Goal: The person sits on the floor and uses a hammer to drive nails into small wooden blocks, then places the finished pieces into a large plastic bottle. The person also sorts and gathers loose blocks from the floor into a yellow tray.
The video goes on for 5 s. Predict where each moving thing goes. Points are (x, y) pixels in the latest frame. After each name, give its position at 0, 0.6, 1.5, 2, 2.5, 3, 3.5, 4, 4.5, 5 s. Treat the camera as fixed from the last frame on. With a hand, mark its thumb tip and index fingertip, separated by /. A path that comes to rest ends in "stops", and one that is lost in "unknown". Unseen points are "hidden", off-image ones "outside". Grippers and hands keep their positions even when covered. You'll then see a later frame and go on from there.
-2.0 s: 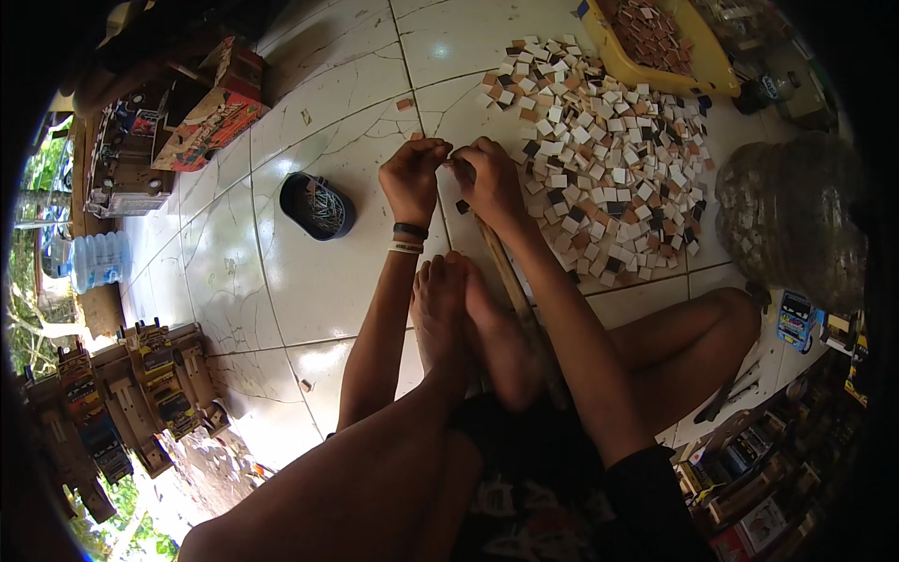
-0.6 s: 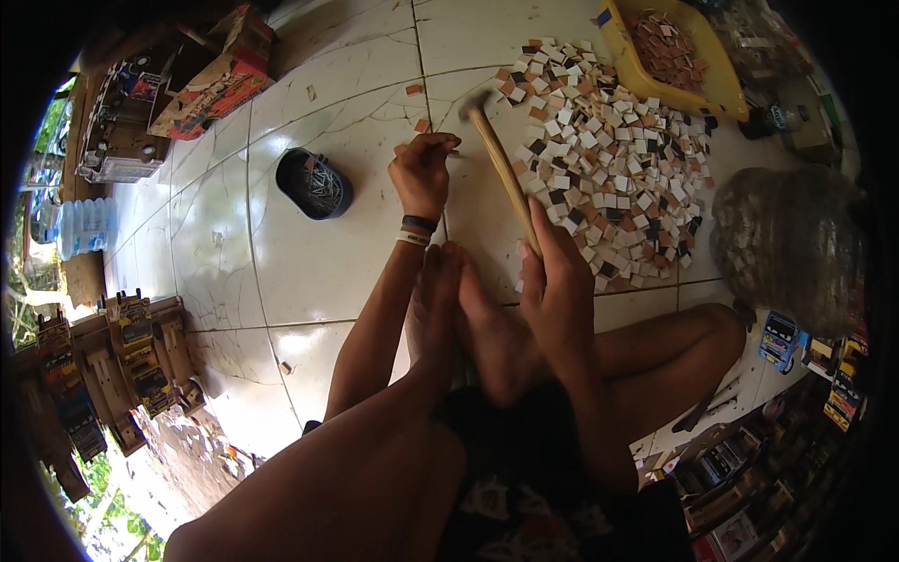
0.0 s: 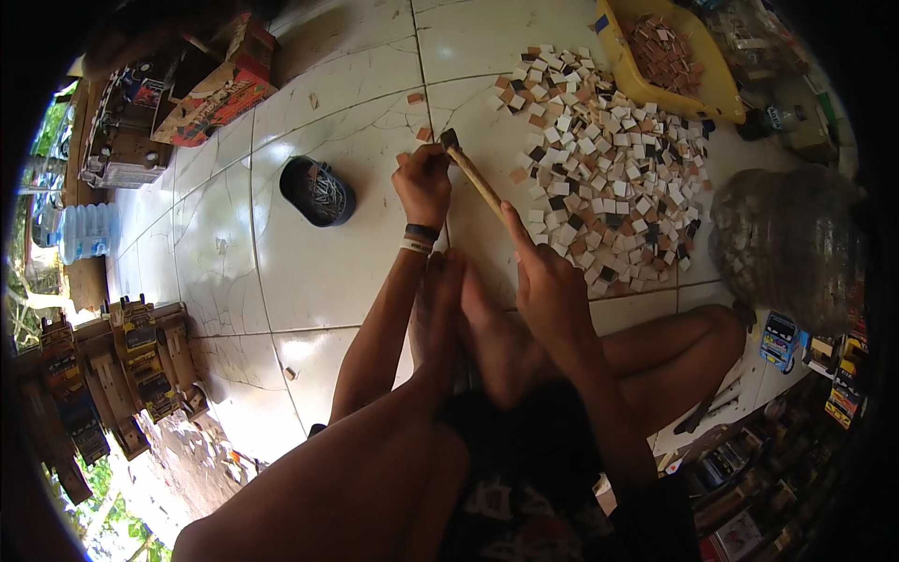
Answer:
wooden-handled hammer: (500, 212) (503, 213) (488, 198) (510, 226) (509, 248) stops
small square wooden block: (424, 133) (424, 133) (424, 133) (424, 133) (424, 133) (424, 133) (422, 130) (443, 173) (450, 176) (450, 175)
left hand: (442, 152)/(444, 149) (442, 158)/(443, 154) (438, 165)/(439, 158) (442, 161)/(444, 157) (420, 171)/(427, 164) (322, 205)/(320, 203) (303, 193)/(305, 187) (301, 168)/(300, 166) (418, 160)/(419, 152) (424, 166)/(422, 158)
right hand: (520, 261)/(511, 201) (519, 260)/(516, 201) (514, 258)/(505, 199) (516, 266)/(518, 219) (620, 168)/(613, 165) (563, 129)/(573, 132) (429, 140)/(427, 123) (447, 179)/(448, 167) (454, 184)/(455, 173) (456, 179)/(456, 172)

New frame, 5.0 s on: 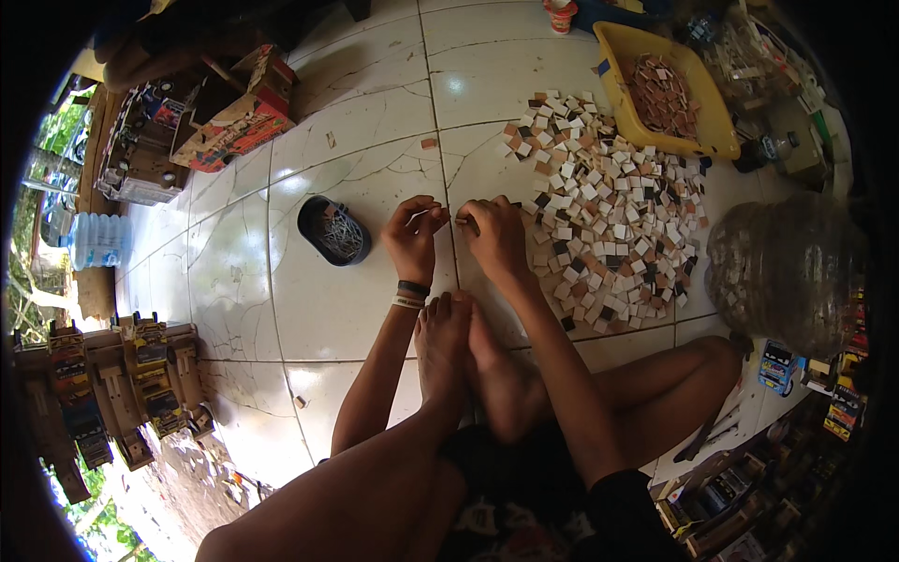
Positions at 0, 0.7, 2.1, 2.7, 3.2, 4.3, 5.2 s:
wooden-handled hammer: (515, 293) (515, 293) hidden hidden hidden (533, 291) (508, 275)
small steel nail: (442, 215) (451, 219) (454, 215) stops
left hand: (436, 210)/(434, 202) (442, 222)/(443, 215) (443, 210)/(444, 207) (445, 211)/(446, 207) (443, 210)/(444, 209) (452, 210)/(455, 206) (449, 213)/(453, 210)
right hand: (466, 223)/(466, 217) (465, 222)/(464, 216) (462, 222)/(463, 217) (462, 223)/(466, 216) (461, 223)/(465, 216) (535, 340)/(546, 316) (542, 362)/(541, 311)

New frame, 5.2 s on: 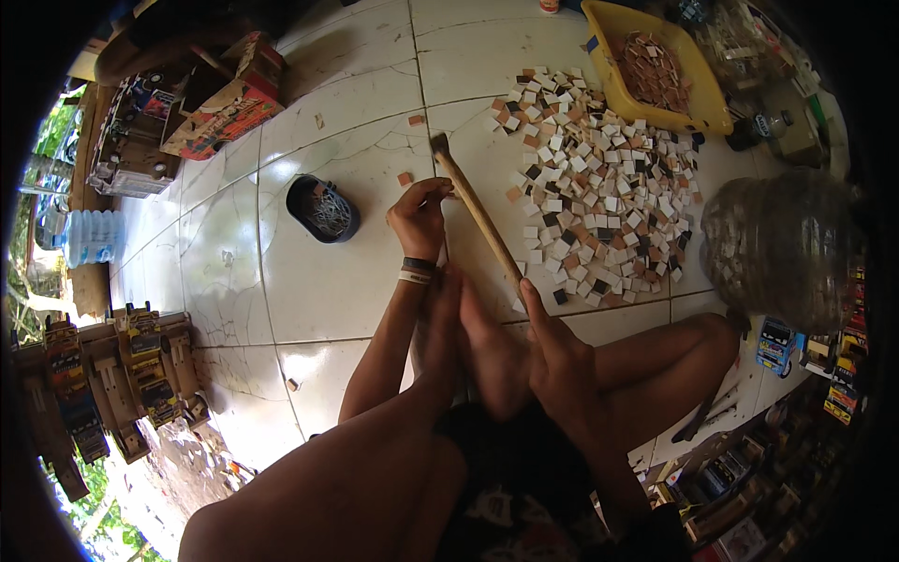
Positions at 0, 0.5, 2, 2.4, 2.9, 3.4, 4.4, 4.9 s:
small square wooden block: (405, 178) (405, 178) (405, 178) (405, 178) (405, 178) (408, 184) (423, 199) (425, 199)
left hand: (437, 188)/(442, 185) (441, 188)/(443, 183) (408, 221)/(415, 209) (305, 235)/(309, 228) (313, 240)/(311, 231) (318, 214)/(322, 209) (312, 213)/(324, 208) (303, 202)/(306, 197)
right hand: (534, 335)/(531, 280) (531, 336)/(530, 282) (603, 300)/(599, 296) (765, 225)/(759, 222) (449, 251)/(454, 246) (412, 194)/(409, 178) (422, 207)/(424, 191) (423, 202)/(426, 190)

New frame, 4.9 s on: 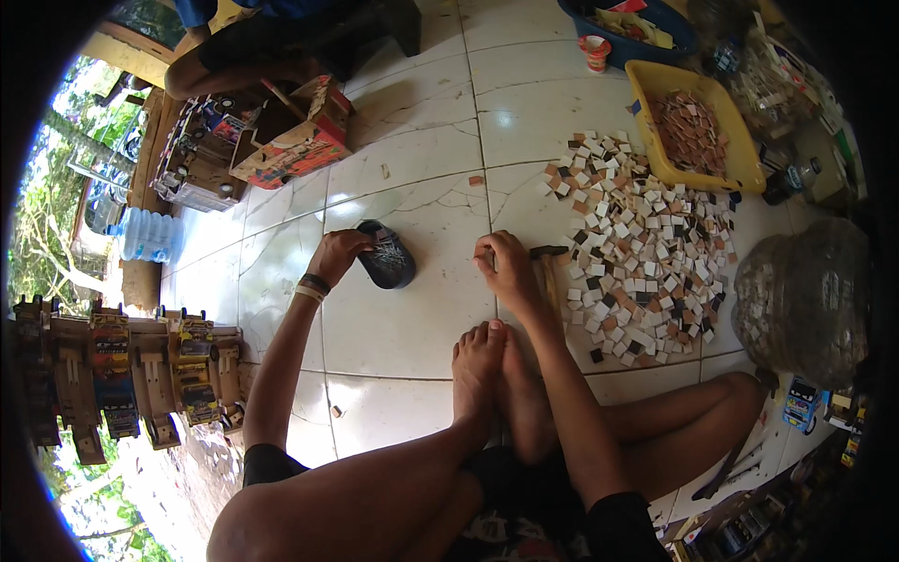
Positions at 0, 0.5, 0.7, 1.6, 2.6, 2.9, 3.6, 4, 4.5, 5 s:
wooden-handled hammer: (556, 312) (556, 312) (556, 312) (556, 312) (556, 312) hidden hidden hidden (564, 310) (543, 297)
small square wooden block: (480, 256) (482, 255) (481, 254) (498, 237) stops
small steel nail: hidden hidden hidden (460, 255) (471, 243) (483, 235) (497, 228) (498, 229) stops
left hand: (366, 245)/(369, 242) (368, 249)/(366, 247) (380, 230)/(383, 228) (458, 247)/(461, 239) (467, 236)/(468, 232) (477, 227)/(476, 221) (490, 223)/(491, 216) (490, 225)/(493, 218) (494, 228)/(496, 224) (493, 229)/(494, 228)
right hand: (478, 258)/(482, 247) (479, 258)/(483, 247) (479, 258)/(483, 247) (500, 240)/(502, 228) (505, 240)/(508, 233) (507, 237)/(509, 235) (506, 237)/(511, 228) (507, 237)/(511, 230) (556, 300)/(575, 276) (555, 364)/(568, 320)

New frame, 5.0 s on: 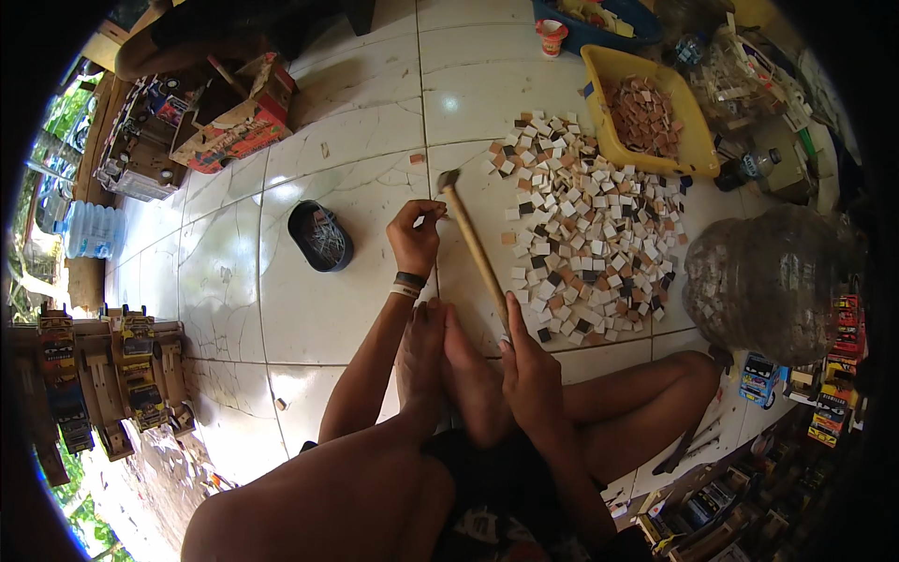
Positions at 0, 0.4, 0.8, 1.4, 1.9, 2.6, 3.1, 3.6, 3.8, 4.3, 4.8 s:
wooden-handled hammer: (487, 275) (477, 268) (482, 280) (492, 263) (502, 290) stops
small square wooden block: (445, 218) (439, 217) (439, 217) (446, 217) (477, 306) hidden hidden hidden hidden hidden hidden
small square wooden block: (417, 159) (417, 159) (417, 159) (417, 159) (417, 159) (417, 159) (417, 159) (417, 159) (417, 159) (418, 158) (427, 244)
small steel nail: (442, 214) (443, 214) (444, 214) (445, 215) (474, 302) hidden hidden hidden hidden hidden hidden
left hand: (434, 208)/(435, 206) (434, 211)/(435, 208) (434, 213)/(436, 210) (435, 214)/(439, 210) (464, 286)/(467, 279) (307, 245)/(310, 244) (312, 236)/(313, 229) (322, 225)/(326, 226) (312, 226)/(324, 219) (317, 236)/(325, 223) (307, 231)/(311, 228)
right hand: (502, 345)/(513, 298) (498, 339)/(503, 289) (500, 341)/(501, 294) (506, 339)/(510, 295) (480, 317)/(490, 310) (599, 310)/(603, 308) (510, 271)/(509, 268) (450, 207)/(452, 208) (450, 179)/(450, 179) (420, 176)/(424, 168) (429, 249)/(438, 244)

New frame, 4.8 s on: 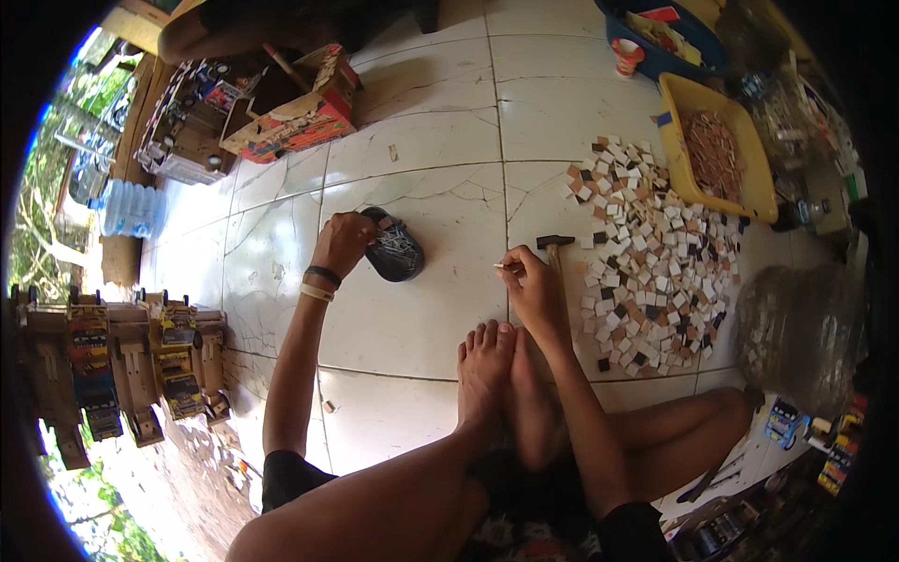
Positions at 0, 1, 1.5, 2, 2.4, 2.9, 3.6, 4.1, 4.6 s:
dark oval tub of nails: (392, 244) (408, 229) stops
small square wooden block: (501, 266) (514, 264) (515, 250) (516, 250) (518, 240) (522, 236) stops
small steel nail: hidden hidden hidden hidden (498, 230) (509, 227) (516, 228) stops
left hand: (371, 235)/(375, 233) (414, 225)/(418, 218) (421, 216)/(422, 208) (453, 215)/(456, 208) (495, 226)/(494, 218) (506, 221)/(505, 216) (510, 222)/(509, 218) stops
right hand: (500, 268)/(509, 264) (508, 264)/(515, 258) (511, 248)/(517, 236) (512, 251)/(517, 239) (516, 238)/(520, 233) (524, 239)/(526, 231) (523, 235)/(525, 231) (522, 235)/(524, 230) (528, 241)/(537, 225)

